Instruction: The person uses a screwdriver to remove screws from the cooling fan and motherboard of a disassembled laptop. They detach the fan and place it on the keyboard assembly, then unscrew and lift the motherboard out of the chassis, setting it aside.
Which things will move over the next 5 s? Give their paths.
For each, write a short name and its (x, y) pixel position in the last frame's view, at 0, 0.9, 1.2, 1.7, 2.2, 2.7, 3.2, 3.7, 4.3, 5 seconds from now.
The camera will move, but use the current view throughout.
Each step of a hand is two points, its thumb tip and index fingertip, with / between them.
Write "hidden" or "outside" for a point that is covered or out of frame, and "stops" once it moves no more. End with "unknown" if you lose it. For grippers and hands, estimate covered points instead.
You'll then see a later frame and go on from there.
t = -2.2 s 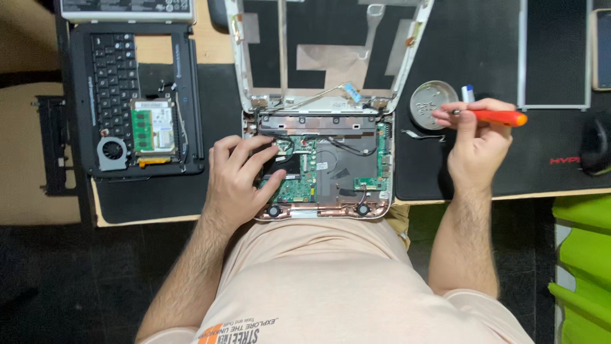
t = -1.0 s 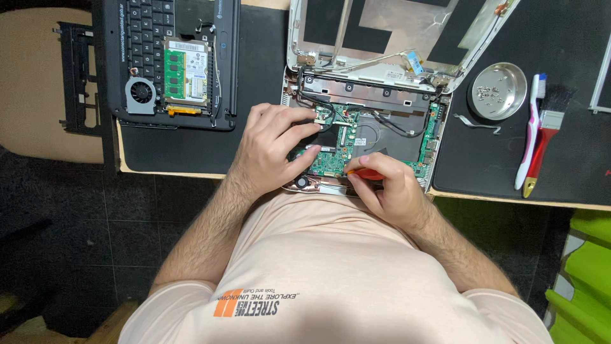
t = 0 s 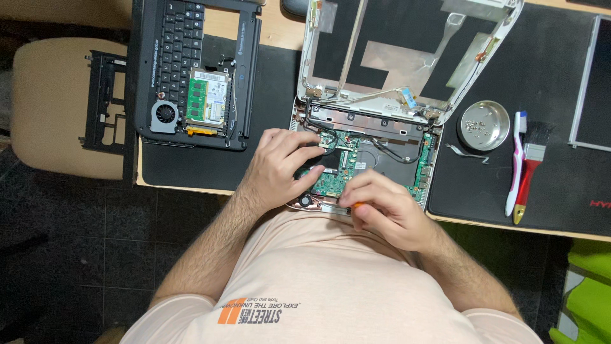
orange-red screwdriver: (356, 204) (358, 205) (359, 204) (353, 198) (355, 202) (369, 189) (376, 183) (550, 142) (424, 161) (305, 178)
left hand: (323, 166)/(323, 152) (321, 165)/(322, 153) (321, 165)/(322, 153) (321, 165)/(322, 154) (322, 165)/(322, 155) (323, 164)/(323, 154) (324, 164)/(323, 153) (325, 164)/(322, 153) (288, 156)/(299, 151) (283, 186)/(286, 175)
right hand: (357, 204)/(343, 206) (350, 215)/(342, 205) (350, 219)/(349, 200) (362, 198)/(338, 187) (341, 210)/(342, 194) (352, 192)/(354, 179) (357, 191)/(374, 177) (534, 127)/(534, 131) (403, 163)/(402, 160) (303, 186)/(306, 169)

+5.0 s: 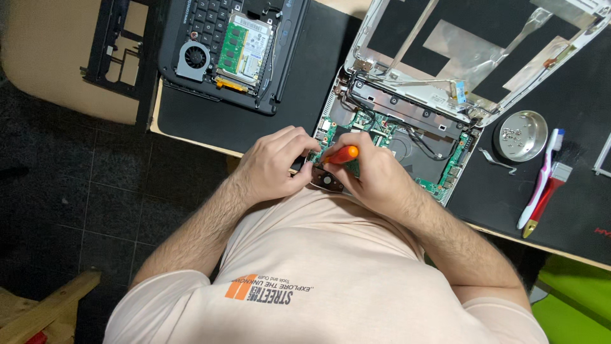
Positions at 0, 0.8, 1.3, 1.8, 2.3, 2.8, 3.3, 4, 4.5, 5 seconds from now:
orange-red screwdriver: (337, 157) (323, 165) (318, 173) (312, 182) (325, 170) (323, 164) (321, 158) (319, 164) (324, 168) (317, 162)
left hand: (311, 161)/(318, 150) (313, 159)/(315, 153) (315, 162)/(316, 155) (325, 168)/(301, 160) (318, 162)/(302, 166) (322, 161)/(299, 164) (318, 163)/(299, 163) stops
right hand: (333, 165)/(341, 147) (320, 167)/(317, 159) (320, 172)/(309, 156) (306, 186)/(292, 171) (313, 181)/(310, 174) (316, 163)/(308, 165) (323, 155)/(303, 158) (318, 165)/(298, 161) (316, 184)/(313, 162) (318, 165)/(300, 161)

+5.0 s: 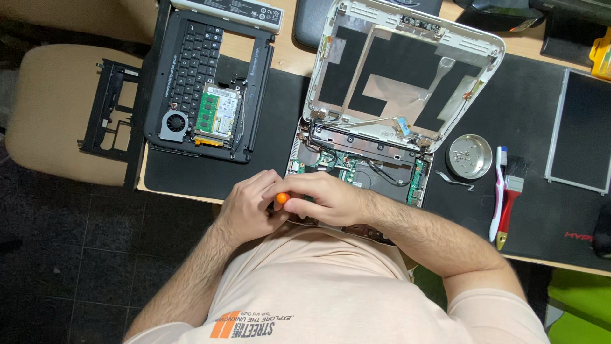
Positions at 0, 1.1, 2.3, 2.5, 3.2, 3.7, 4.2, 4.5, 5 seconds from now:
orange-red screwdriver: (283, 199) (417, 165) (388, 204) (392, 201) (416, 194) (408, 203) (402, 190) (412, 183) (417, 189)
green motherboard: (327, 170) (327, 170) (327, 170) (333, 177) (335, 186) (315, 196) (325, 196) (335, 199) (340, 194)
left hand: (292, 203)/(276, 203) (287, 197)/(294, 194) (324, 203)/(319, 171) (330, 213)/(322, 171) (327, 224)/(315, 178) (312, 238)/(298, 185) (325, 241)/(313, 187) (334, 239)/(326, 185) (337, 232)/(335, 184)
right hand: (284, 201)/(268, 200) (389, 182)/(400, 162) (361, 213)/(381, 210) (360, 218)/(378, 211) (379, 212)/(402, 202) (368, 219)/(393, 209) (366, 201)/(387, 196) (371, 192)/(397, 188) (371, 199)/(401, 195)

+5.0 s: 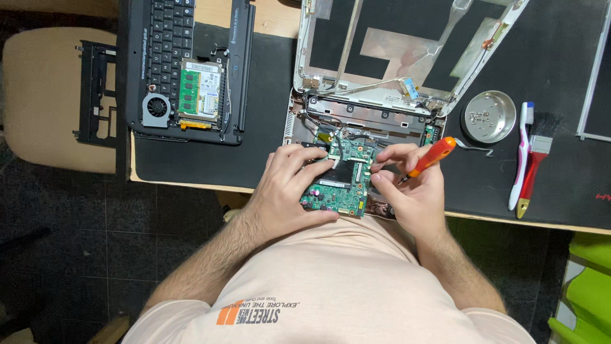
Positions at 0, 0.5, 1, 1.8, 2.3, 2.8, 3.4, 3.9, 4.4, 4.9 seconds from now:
orange-red screwdriver: (427, 161) (433, 166) (438, 164) (396, 156) (400, 147) (388, 128) (249, 12) (220, 4) (221, 14) (274, 119)
green motherboard: (335, 178) (333, 187) (344, 200) (317, 159) (319, 185) (306, 145) (170, 34) (159, 32) (163, 35) (168, 33)
left hand: (339, 213)/(334, 161) (336, 227)/(331, 176) (345, 248)/(335, 189) (297, 178)/(286, 151) (312, 175)/(317, 151) (267, 172)/(263, 153) (134, 62)/(124, 38) (124, 47)/(116, 25) (130, 51)/(120, 30) (127, 39)/(114, 15)
right hand: (375, 175)/(408, 168) (381, 177)/(413, 173) (393, 180)/(420, 173) (339, 183)/(379, 166) (357, 174)/(387, 158) (344, 149)/(373, 140) (215, 53)/(235, 34) (198, 42)/(217, 27) (198, 55)/(221, 38) (258, 158)/(273, 144)

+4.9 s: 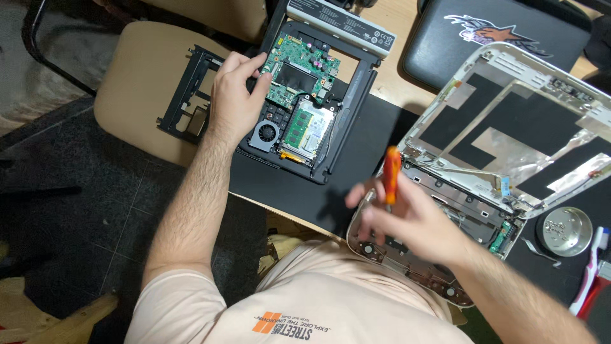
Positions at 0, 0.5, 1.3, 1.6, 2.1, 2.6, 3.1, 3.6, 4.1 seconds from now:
orange-red screwdriver: (390, 183) (436, 259) (574, 311) (574, 301) (579, 294) (573, 228) (559, 232) stops
left hand: (267, 73)/(264, 52) (277, 90)/(271, 79) (369, 203)/(368, 205) (366, 204)/(371, 204) (373, 203)/(379, 207) (464, 276)/(484, 266) (470, 271)/(475, 263) stops
right hand: (364, 213)/(380, 204) (405, 269)/(424, 275) (520, 274)/(548, 300) (525, 265)/(550, 291) (572, 292)/(544, 292) (549, 221)/outside (539, 223)/(591, 222) (537, 223)/(573, 226) (540, 224)/(578, 226)

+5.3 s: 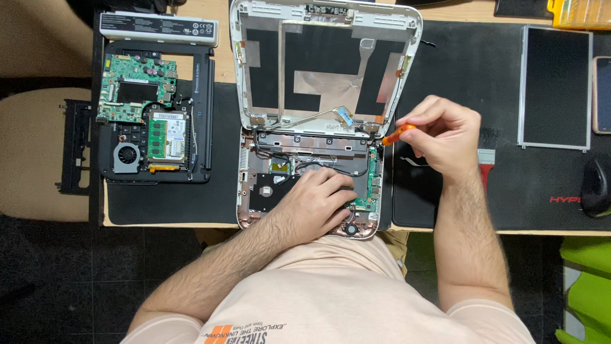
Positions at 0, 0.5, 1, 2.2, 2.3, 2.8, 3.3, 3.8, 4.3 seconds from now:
right hand: (399, 133)/(411, 124) (402, 139)/(402, 124) (405, 134)/(396, 129) (408, 135)/(401, 121) (403, 136)/(405, 125) (412, 123)/(397, 129) (399, 143)/(397, 128) (408, 127)/(391, 127) (401, 144)/(400, 126)

